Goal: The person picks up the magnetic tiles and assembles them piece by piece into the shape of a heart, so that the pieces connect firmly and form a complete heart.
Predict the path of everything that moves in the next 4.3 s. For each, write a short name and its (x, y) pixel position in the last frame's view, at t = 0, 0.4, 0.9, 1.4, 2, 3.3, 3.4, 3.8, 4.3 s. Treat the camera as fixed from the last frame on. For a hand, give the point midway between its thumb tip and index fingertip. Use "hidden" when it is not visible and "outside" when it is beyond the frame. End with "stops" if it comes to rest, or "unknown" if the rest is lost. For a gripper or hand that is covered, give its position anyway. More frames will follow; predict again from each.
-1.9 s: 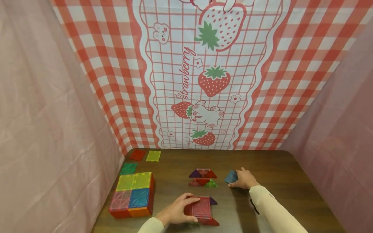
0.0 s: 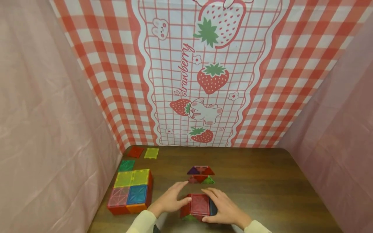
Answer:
red trapezoid magnetic tile block: (199, 206) (197, 207) (196, 207) (205, 208) (221, 208) (273, 180) (277, 177) (278, 175) (279, 174)
multicolored square magnetic tile box: (130, 188) (130, 188) (130, 188) (142, 196) (180, 216) (256, 197) (260, 193) (262, 191) (265, 192)
left hand: (191, 188) (136, 164) (130, 174) (142, 182) (170, 205) (244, 196) (248, 193) (249, 192) (203, 187)
right hand: (206, 202) (200, 206) (196, 206) (206, 200) (227, 195) (259, 181) (261, 179) (264, 177) (246, 173)

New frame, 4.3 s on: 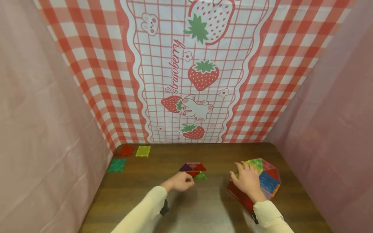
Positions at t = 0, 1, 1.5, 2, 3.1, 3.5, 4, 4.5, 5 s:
pink, red and green trapezoid tile panel: (194, 175) (193, 177) (196, 184) (196, 184) (195, 184) (195, 186) (194, 186) (192, 186) (190, 185)
green square magnetic tile: (117, 166) (118, 164) hidden hidden (173, 180) (178, 180) stops
left hand: (195, 183) (126, 170) unknown
right hand: (236, 167) (199, 177) (204, 183) (204, 182) (203, 183) (200, 185) (197, 186) (197, 181) (203, 161)

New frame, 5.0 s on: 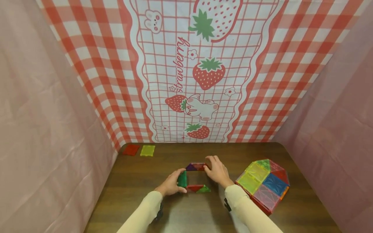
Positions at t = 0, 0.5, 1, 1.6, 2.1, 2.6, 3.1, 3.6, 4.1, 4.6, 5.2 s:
yellow square magnetic tile: (147, 151) (147, 151) (147, 151) (147, 151) (147, 151) (147, 151) (147, 151) (151, 157) (155, 163) (166, 177) (167, 182)
left hand: (189, 179) (189, 179) (188, 177) (186, 176) (187, 176) (187, 175) (172, 169) unknown
right hand: (208, 162) (206, 162) (207, 165) (205, 167) (203, 167) (201, 168) (203, 170) (206, 173) stops

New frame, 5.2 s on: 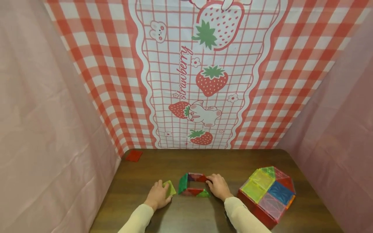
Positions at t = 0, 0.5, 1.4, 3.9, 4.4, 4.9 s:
purple, pink and red trapezoid tile panel: (196, 177) (197, 177) (205, 179) (202, 183) stops
yellow square magnetic tile: (170, 188) (170, 187) (197, 180) (193, 184) stops
red square magnetic tile: (134, 156) (134, 156) (134, 156) (139, 158) (160, 178) (162, 186)
left hand: (174, 189) (174, 184) (202, 179) (150, 169) (164, 192) (165, 189)

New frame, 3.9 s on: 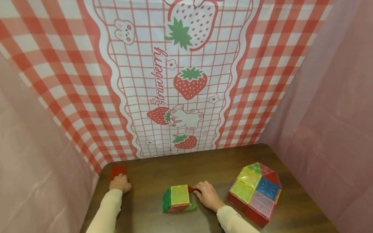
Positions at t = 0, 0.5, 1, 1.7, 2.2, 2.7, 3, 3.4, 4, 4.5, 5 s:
red trapezoid magnetic tile block: (265, 172) (265, 172) (265, 172) (265, 172) (265, 172) (265, 172) (265, 172) (265, 172) (261, 171) (263, 170) (248, 171)
multicolored square magnetic tile box: (255, 191) (255, 191) (255, 191) (255, 191) (255, 191) (255, 191) (255, 191) (255, 191) (254, 191) (253, 190) (241, 192)
pink, red and green trapezoid tile panel: (182, 208) (182, 208) (182, 208) (182, 208) (182, 208) (182, 208) (182, 208) (183, 209) (183, 210) (184, 210) (188, 198)
green square magnetic tile: (167, 200) (167, 200) (167, 200) (167, 200) hidden hidden hidden hidden hidden hidden (180, 214)
yellow square magnetic tile: (180, 195) (180, 195) (180, 195) (180, 195) (180, 195) (180, 195) (185, 197) (185, 197) (179, 195) (179, 196) (178, 186)
red square magnetic tile: (118, 172) (144, 192) (147, 200) (171, 182) (191, 192) (193, 196) (194, 199) (194, 199) (189, 199) (188, 199) hidden
left hand: (133, 182) (151, 206) (151, 203) (174, 179) (195, 189) (195, 192) (196, 194) (197, 193) (192, 196) (190, 196) (188, 181)
right hand: (196, 190) (196, 189) (197, 189) (197, 189) (199, 189) (200, 186) (202, 186) (205, 174) (257, 155) (276, 169) (259, 169)

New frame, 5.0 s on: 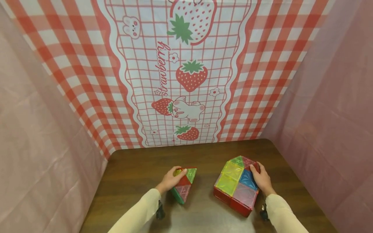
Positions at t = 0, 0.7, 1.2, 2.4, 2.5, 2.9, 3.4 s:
red trapezoid magnetic tile block: (246, 163) (223, 164) (214, 167) (210, 160) (210, 160) (209, 159) (207, 158)
multicolored square magnetic tile box: (238, 183) (217, 186) (205, 188) (198, 179) stops
pink, red and green trapezoid tile panel: (185, 183) (187, 178) (183, 175) (180, 164) stops
left hand: (188, 169) (187, 165) (183, 175) (180, 165) stops
right hand: (257, 163) (233, 162) (226, 166) (221, 161) stops

